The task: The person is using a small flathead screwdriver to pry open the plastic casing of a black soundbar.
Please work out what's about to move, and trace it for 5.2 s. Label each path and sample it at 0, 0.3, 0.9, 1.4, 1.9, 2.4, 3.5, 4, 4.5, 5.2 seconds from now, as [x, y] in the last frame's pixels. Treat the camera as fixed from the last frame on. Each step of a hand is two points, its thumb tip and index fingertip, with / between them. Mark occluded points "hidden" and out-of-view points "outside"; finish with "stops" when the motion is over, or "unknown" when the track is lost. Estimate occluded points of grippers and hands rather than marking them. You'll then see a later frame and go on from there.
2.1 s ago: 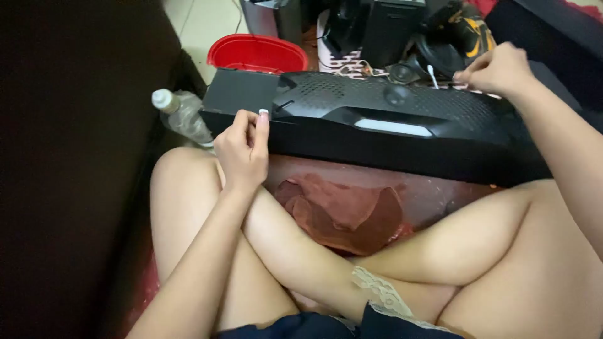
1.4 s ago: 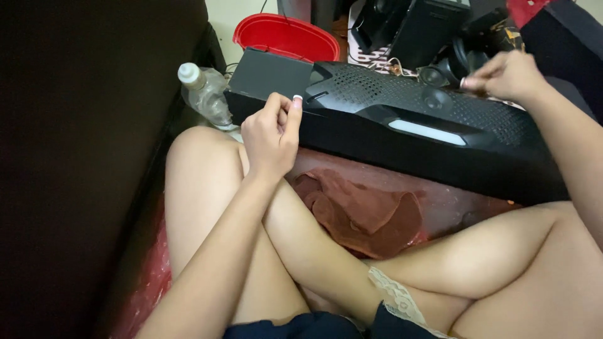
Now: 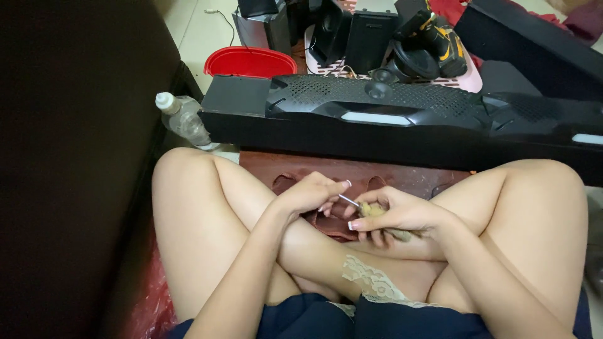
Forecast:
small flathead screwdriver with yellowish handle: [369, 210] [348, 184] [340, 174] [293, 169] [292, 165] [293, 166] [305, 168] [314, 173] [338, 176] [444, 170]
left hand: [345, 183]/[331, 204] [318, 157]/[314, 181] [265, 146]/[248, 77] [275, 150]/[257, 81] [275, 154]/[258, 85] [271, 155]/[258, 86] [277, 156]/[260, 89] [266, 94]/[264, 118] [269, 102]/[274, 108] [288, 106]/[281, 94]
right hand: [355, 228]/[351, 222] [352, 200]/[351, 173] [354, 168]/[346, 173] [300, 168]/[295, 176] [295, 165]/[295, 178] [294, 167]/[293, 177] [308, 166]/[306, 171] [316, 176]/[315, 178] [340, 178]/[338, 181] [453, 166]/[451, 170]

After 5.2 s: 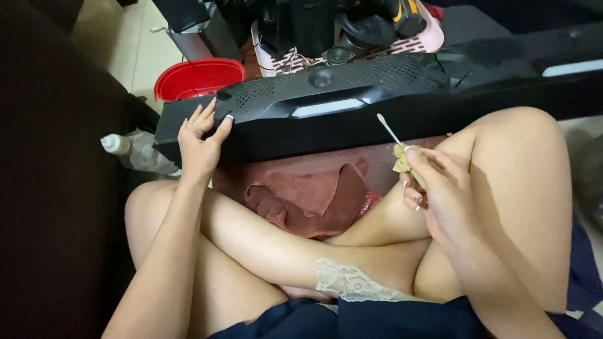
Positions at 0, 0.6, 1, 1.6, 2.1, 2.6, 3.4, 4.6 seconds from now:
small flathead screwdriver with yellowish handle: [401, 151] [455, 132] [448, 132] [447, 133] [445, 131] [443, 130] [434, 132] [426, 137]
left hand: [235, 119]/[225, 108] [395, 109]/[377, 53] [399, 112]/[385, 54] [399, 110]/[381, 66] [401, 105]/[385, 55] [400, 105]/[385, 55] [397, 107]/[382, 57] [399, 104]/[382, 61]
right hand: [408, 146]/[410, 148] [472, 136]/[458, 141] [460, 136]/[449, 143] [461, 138]/[447, 145] [459, 138]/[446, 141] [458, 137]/[443, 140] [444, 143]/[433, 137] [424, 137]/[422, 157]

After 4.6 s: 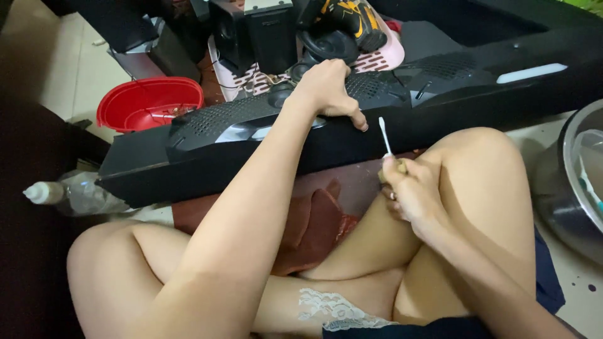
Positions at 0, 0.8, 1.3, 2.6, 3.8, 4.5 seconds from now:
small flathead screwdriver with yellowish handle: [390, 158] [390, 149] [394, 154] [417, 147] [420, 142] [422, 132]
right hand: [388, 158]/[388, 179] [390, 151]/[388, 182] [395, 146]/[398, 174] [417, 148]/[406, 140] [417, 144]/[409, 144] [421, 128]/[408, 130]

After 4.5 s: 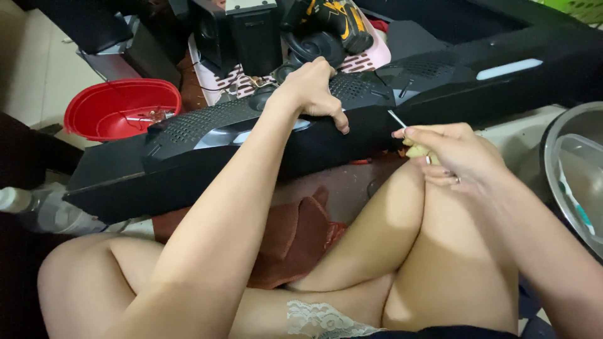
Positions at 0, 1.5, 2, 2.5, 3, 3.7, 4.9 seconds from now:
small flathead screwdriver with yellowish handle: [411, 137] [410, 123] [393, 136] [390, 135] [382, 138] [380, 141] [385, 137]
left hand: [344, 131]/[327, 79] [347, 142]/[327, 81] [347, 142]/[328, 84] [345, 143]/[327, 87] [341, 140]/[327, 90] [339, 137]/[325, 88] [338, 131]/[325, 88]
right hand: [411, 133]/[397, 135] [401, 113]/[402, 131] [384, 132]/[387, 148] [389, 144]/[385, 156] [377, 146]/[375, 149] [369, 142]/[368, 146] [369, 143]/[371, 147]

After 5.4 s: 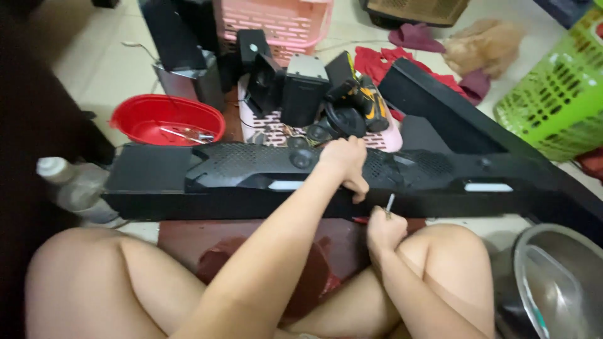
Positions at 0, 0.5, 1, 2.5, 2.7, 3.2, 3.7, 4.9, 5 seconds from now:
small flathead screwdriver with yellowish handle: [388, 210] [393, 211] [391, 211] [388, 200] [397, 204] [405, 210] [408, 206] [412, 213] [410, 211]
long black soundbar with mesh grille: [382, 185] [382, 185] [382, 185] [385, 187] [391, 189] [392, 195] [392, 193] stops
left hand: [357, 196]/[352, 154] [363, 192]/[359, 152] [363, 195]/[360, 152] [287, 213]/[271, 137] [251, 235]/[227, 158] [216, 243]/[184, 166] [283, 248]/[292, 209] [320, 199]/[311, 159] [320, 200]/[311, 163]
right hand: [376, 210]/[375, 214] [383, 208]/[378, 213] [381, 208]/[377, 215] [379, 201]/[375, 209] [383, 200]/[393, 216] [395, 204]/[407, 210] [398, 201]/[411, 204] [412, 203]/[401, 206] [411, 201]/[401, 205]

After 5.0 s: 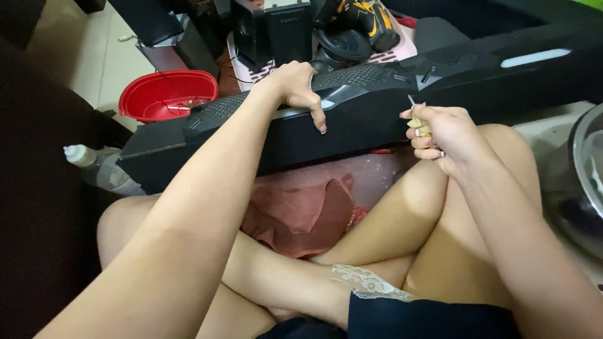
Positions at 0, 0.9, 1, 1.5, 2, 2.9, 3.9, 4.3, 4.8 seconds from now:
small flathead screwdriver with yellowish handle: [417, 119] [443, 133] [453, 126] [424, 138] [427, 137] [427, 134] [422, 128] [433, 125] [404, 130]
right hand: [417, 108]/[406, 115] [418, 139]/[425, 144] [434, 122]/[434, 132] [419, 140]/[420, 127] [421, 139]/[422, 127] [421, 140]/[422, 124] [421, 129]/[420, 123] [431, 121]/[426, 130] [400, 129]/[400, 126]

